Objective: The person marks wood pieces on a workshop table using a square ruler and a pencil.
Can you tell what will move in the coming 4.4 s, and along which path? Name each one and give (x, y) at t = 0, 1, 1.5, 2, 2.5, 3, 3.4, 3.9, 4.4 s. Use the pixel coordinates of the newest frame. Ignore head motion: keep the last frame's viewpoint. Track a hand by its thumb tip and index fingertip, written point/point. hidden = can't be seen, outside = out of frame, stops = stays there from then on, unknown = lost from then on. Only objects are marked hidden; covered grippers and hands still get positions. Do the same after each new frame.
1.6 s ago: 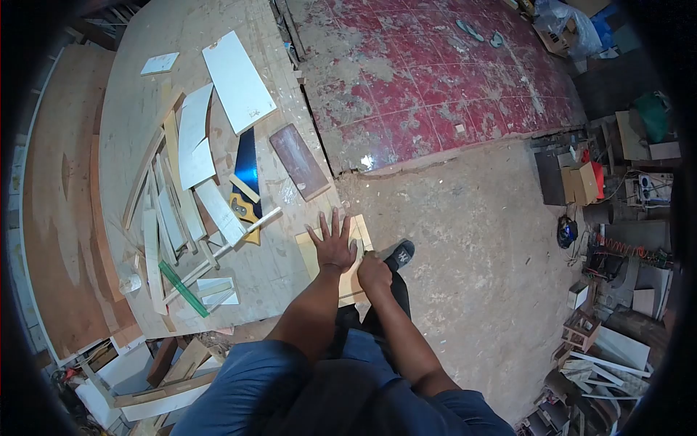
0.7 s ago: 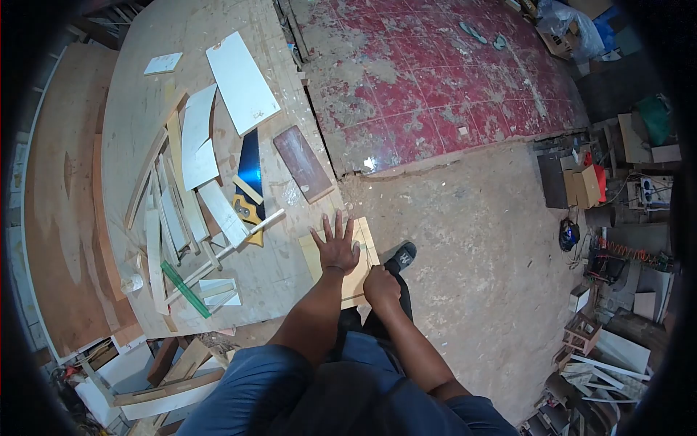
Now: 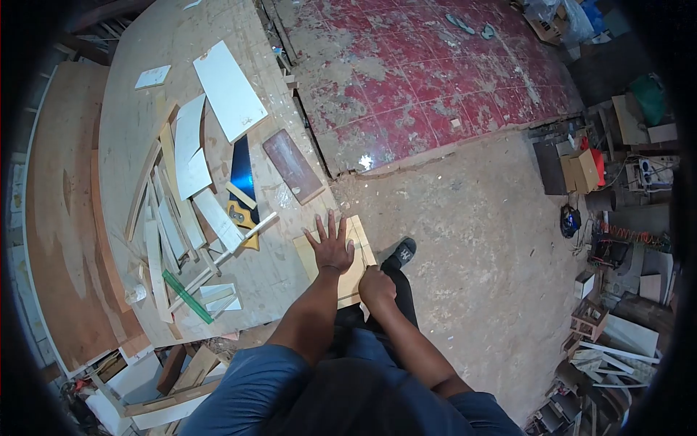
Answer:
narrow black-handled saw: (365, 262) (363, 252) (366, 265) (371, 289) (374, 287) (369, 271) (365, 262) (379, 299) (403, 256)
right hand: (367, 270)/(372, 270) (366, 265)/(370, 264) (371, 279)/(376, 279) (386, 312)/(391, 311) (388, 308)/(391, 308) (376, 286)/(378, 287) (369, 276)/(372, 277) (401, 337)/(408, 336) (381, 284)/(395, 284)

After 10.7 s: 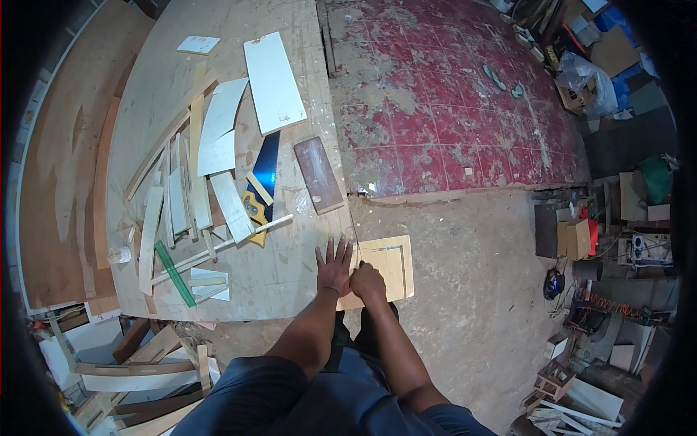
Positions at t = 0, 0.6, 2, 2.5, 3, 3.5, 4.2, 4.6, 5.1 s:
square plywood panel: (371, 270) (372, 270) (371, 271) (369, 273) (368, 274) (370, 273) (371, 276) (389, 274) (391, 275)
narrow black-handled saw: (358, 246) (360, 253) (359, 253) (359, 252) (363, 255) (379, 263) (406, 232) (423, 225) (429, 223)
small wood offcut strip: hidden hidden hidden hidden hidden hidden hidden (326, 254) (309, 253)
left hand: (353, 274)/(349, 242) (355, 271)/(350, 239) (352, 274)/(349, 241) (356, 279)/(348, 241) (356, 275)/(347, 242) (356, 273)/(348, 242) (340, 265)/(334, 244) (321, 263)/(316, 252) (306, 261)/(297, 247)
right hand: (356, 269)/(364, 272) (354, 278)/(362, 274) (354, 282)/(359, 271) (353, 282)/(361, 278) (376, 273)/(377, 279) (396, 284)/(403, 291) (400, 266)/(402, 261) (420, 261)/(422, 256) (425, 262)/(426, 256)

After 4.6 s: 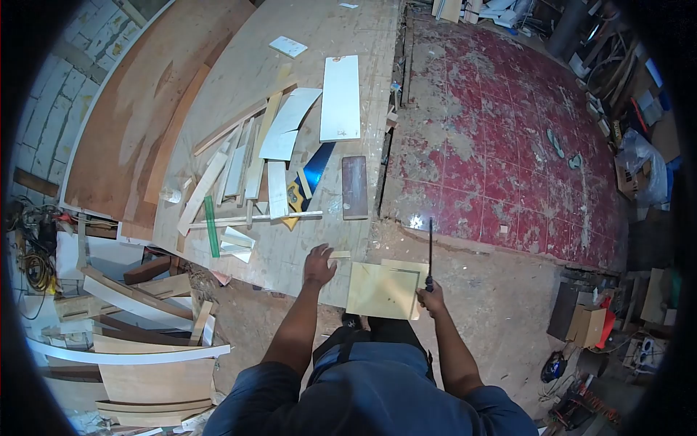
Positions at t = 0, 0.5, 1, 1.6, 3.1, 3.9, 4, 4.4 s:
square plywood panel: (386, 290) (386, 290) (357, 287) (371, 286) (372, 284) stops
narrow black-handled saw: (430, 257) (434, 257) (407, 259) (427, 264) (364, 274) (368, 268) stops
small wood offcut strip: (340, 254) (326, 248) (321, 243) stops
left hand: (331, 259)/(331, 248) (319, 252)/(317, 238) (320, 274)/(318, 252) (354, 291)/(352, 259) (358, 284)/(359, 254) stops
right hand: (416, 288)/(420, 284) (419, 289)/(422, 285) (391, 288)/(392, 286) (406, 289)/(409, 287) (351, 287)/(371, 277) (353, 284)/(364, 288) stops

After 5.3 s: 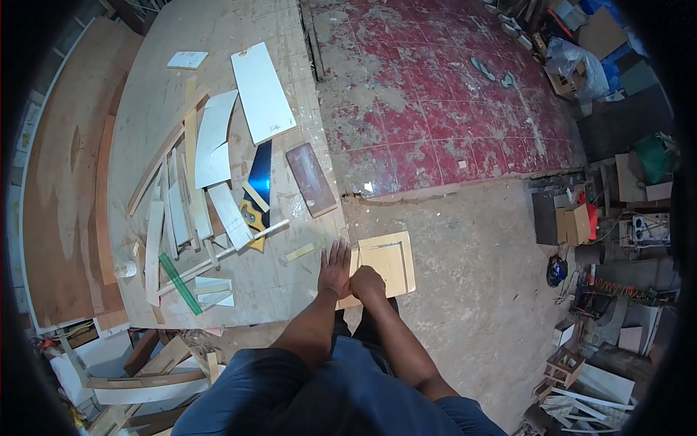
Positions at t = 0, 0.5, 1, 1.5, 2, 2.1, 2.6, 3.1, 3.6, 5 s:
narrow black-handled saw: (359, 257) (359, 256) (361, 260) (361, 258) (361, 256) (361, 255) (360, 256) (360, 251) (370, 283) (368, 272)
right hand: (351, 288)/(364, 278) (350, 287)/(361, 277) (355, 288)/(362, 281) (354, 287)/(364, 281) (354, 289)/(363, 282) (354, 288)/(362, 282) (351, 290)/(361, 283) (352, 292)/(363, 282) (377, 315)/(383, 315) (382, 301)/(384, 300)

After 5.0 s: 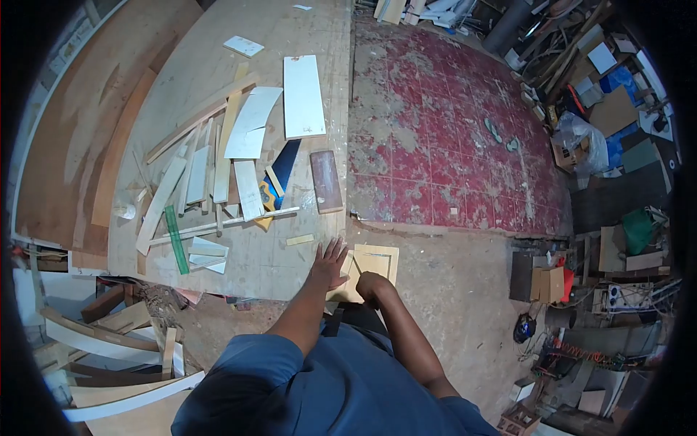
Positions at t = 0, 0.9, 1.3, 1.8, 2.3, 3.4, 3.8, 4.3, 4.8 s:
square plywood panel: (362, 274) (361, 274) (356, 279) (329, 284) (317, 277) stops
narrow black-handled saw: (358, 267) (366, 226) (380, 233) (372, 258) (366, 268) (351, 228) (339, 228) (331, 227) (328, 227)
small wood offcut strip: (300, 240) (300, 240) (302, 239) (304, 237) (286, 224) (311, 241) (320, 247) stops
left hand: (349, 278)/(347, 245) (351, 278)/(344, 246) (328, 257)/(307, 235) (306, 242)/(302, 228) (285, 231)/(284, 228) (327, 262)/(322, 246) (331, 268)/(325, 240) stops
right hand: (366, 294)/(367, 295) (376, 252)/(377, 240) (379, 262)/(382, 260) (359, 281)/(362, 282) (346, 285)/(349, 287) (343, 254)/(344, 250) (341, 257)/(341, 254) (335, 254)/(337, 251) (335, 254)/(337, 253)

